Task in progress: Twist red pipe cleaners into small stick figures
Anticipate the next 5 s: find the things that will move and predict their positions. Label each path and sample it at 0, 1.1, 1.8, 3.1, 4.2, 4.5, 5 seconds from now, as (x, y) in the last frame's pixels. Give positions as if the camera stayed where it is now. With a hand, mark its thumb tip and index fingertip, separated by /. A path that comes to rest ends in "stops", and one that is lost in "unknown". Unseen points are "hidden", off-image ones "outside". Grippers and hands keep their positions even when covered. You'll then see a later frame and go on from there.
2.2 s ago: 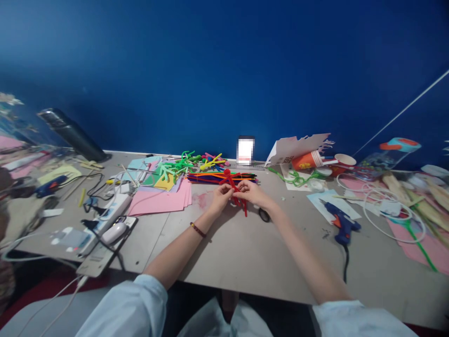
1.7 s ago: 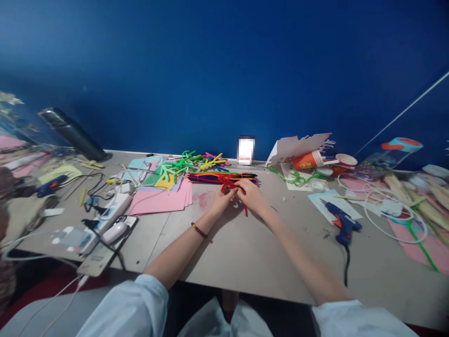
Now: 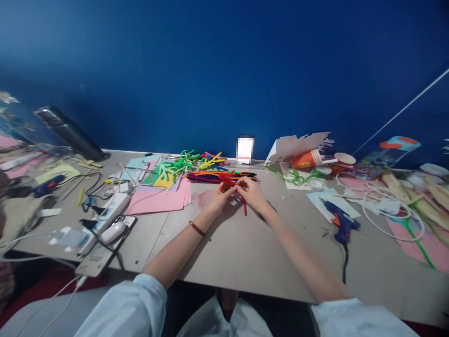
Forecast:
right hand: (237, 186)/(237, 186) (239, 186)/(235, 186) (237, 190)/(236, 191) stops

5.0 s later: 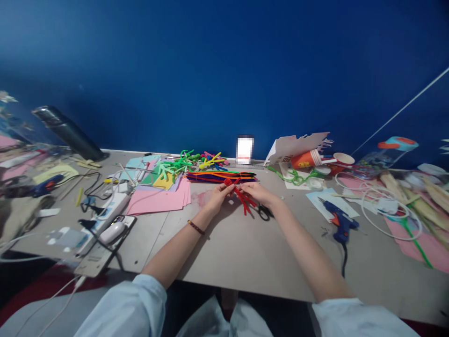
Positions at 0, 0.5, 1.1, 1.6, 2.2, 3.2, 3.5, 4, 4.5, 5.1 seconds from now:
red pipe cleaner stick figure: (236, 190) (232, 185) (234, 189) (234, 189) (233, 188) (232, 185) stops
right hand: (237, 187)/(236, 192) (234, 193)/(236, 190) (234, 189)/(232, 191) (231, 194)/(236, 193) (230, 193)/(239, 191) (233, 190)/(232, 189) (233, 189)/(233, 189) (233, 185)/(231, 185) (235, 190)/(234, 192) (238, 186)/(233, 184)

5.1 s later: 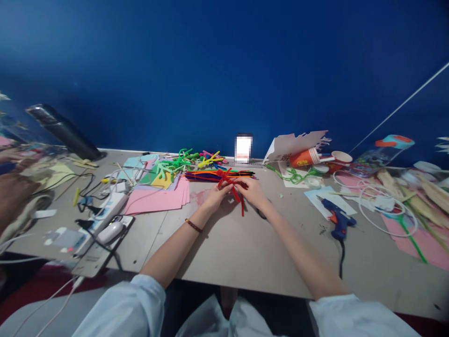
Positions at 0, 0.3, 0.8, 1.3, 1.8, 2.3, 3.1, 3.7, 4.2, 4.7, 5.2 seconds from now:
short red pipe cleaner piece: (243, 208) (243, 208) (243, 208) (243, 208) (243, 208) (243, 208) (243, 199) (240, 187) (244, 183) (238, 183) (239, 186)
left hand: (234, 186)/(234, 182) (231, 182)/(231, 185) (232, 184)/(231, 188) (229, 181)/(227, 181) (229, 182)/(228, 184) (232, 183)/(232, 186) (228, 181)/(225, 181) (225, 179)/(224, 180) (226, 181)/(228, 180) (229, 183)/(230, 181) (229, 183)/(230, 183)
right hand: (237, 185)/(232, 183) (236, 185)/(233, 187) (236, 183)/(234, 185) (235, 183)/(236, 185) (236, 184)/(233, 184) (237, 184)/(235, 183) (244, 181)/(247, 183) (241, 191)/(244, 193) (240, 182)/(238, 182) (234, 182)/(236, 186) (233, 181)/(235, 185)

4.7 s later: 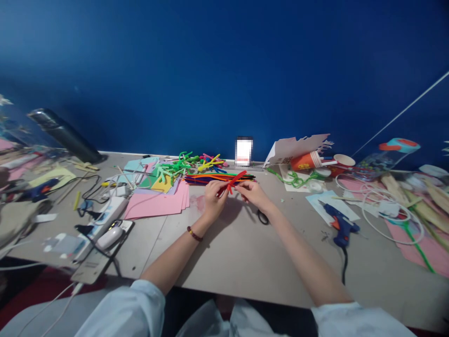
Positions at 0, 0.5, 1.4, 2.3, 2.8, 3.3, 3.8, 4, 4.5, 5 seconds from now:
left hand: (229, 188)/(230, 185) (229, 188)/(230, 188) (228, 188)/(230, 187) (236, 190)/(231, 194) (236, 192)/(236, 198) (235, 191)/(231, 189) stops

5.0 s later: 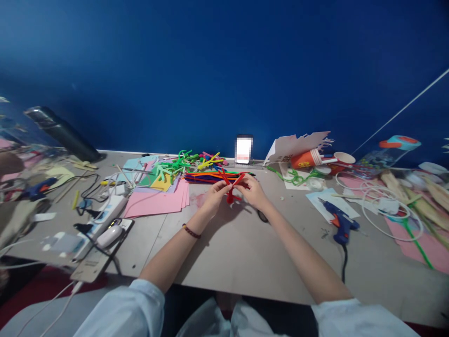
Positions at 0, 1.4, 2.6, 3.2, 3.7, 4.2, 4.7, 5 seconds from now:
red pipe cleaner stick figure: (232, 186) (243, 181) (241, 182) (239, 180) (239, 183) (239, 189) (242, 180) (241, 180)
left hand: (233, 186)/(230, 189) (246, 183)/(242, 185) (240, 186)/(241, 183) (239, 184)/(239, 183) (243, 183)/(240, 184) (242, 188)/(242, 191) (243, 183)/(237, 179) (240, 184)/(240, 184)
right hand: (235, 185)/(233, 185) (244, 179)/(244, 180) (241, 179)/(243, 182) (239, 179)/(242, 180) (243, 179)/(242, 180) (241, 182)/(241, 184) (245, 177)/(246, 179) (244, 178)/(243, 179)

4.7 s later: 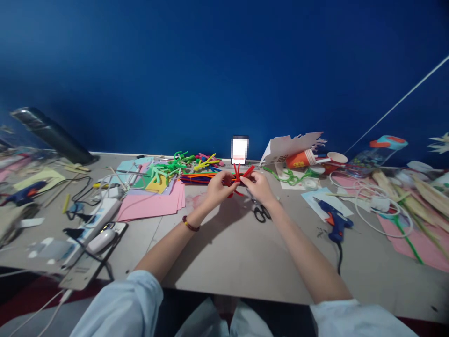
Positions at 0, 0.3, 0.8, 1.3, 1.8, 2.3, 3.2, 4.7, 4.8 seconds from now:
red pipe cleaner stick figure: (238, 181) (238, 180) (238, 179) (238, 181) (238, 186) (245, 185) (248, 192) (242, 181) (241, 180)
left hand: (239, 183)/(233, 180) (236, 184)/(236, 185) (236, 183)/(238, 186) (238, 184)/(236, 183) (236, 191)/(237, 192) (247, 186)/(248, 188) (251, 188)/(250, 192) (236, 183)/(239, 183) (234, 183)/(237, 183)
right hand: (241, 177)/(242, 180) (240, 179)/(239, 180) (239, 179)/(239, 181) (239, 178)/(241, 182) (239, 189)/(237, 189) (251, 181)/(247, 184) (255, 186)/(251, 186) (243, 180)/(240, 178) (241, 181)/(239, 179)

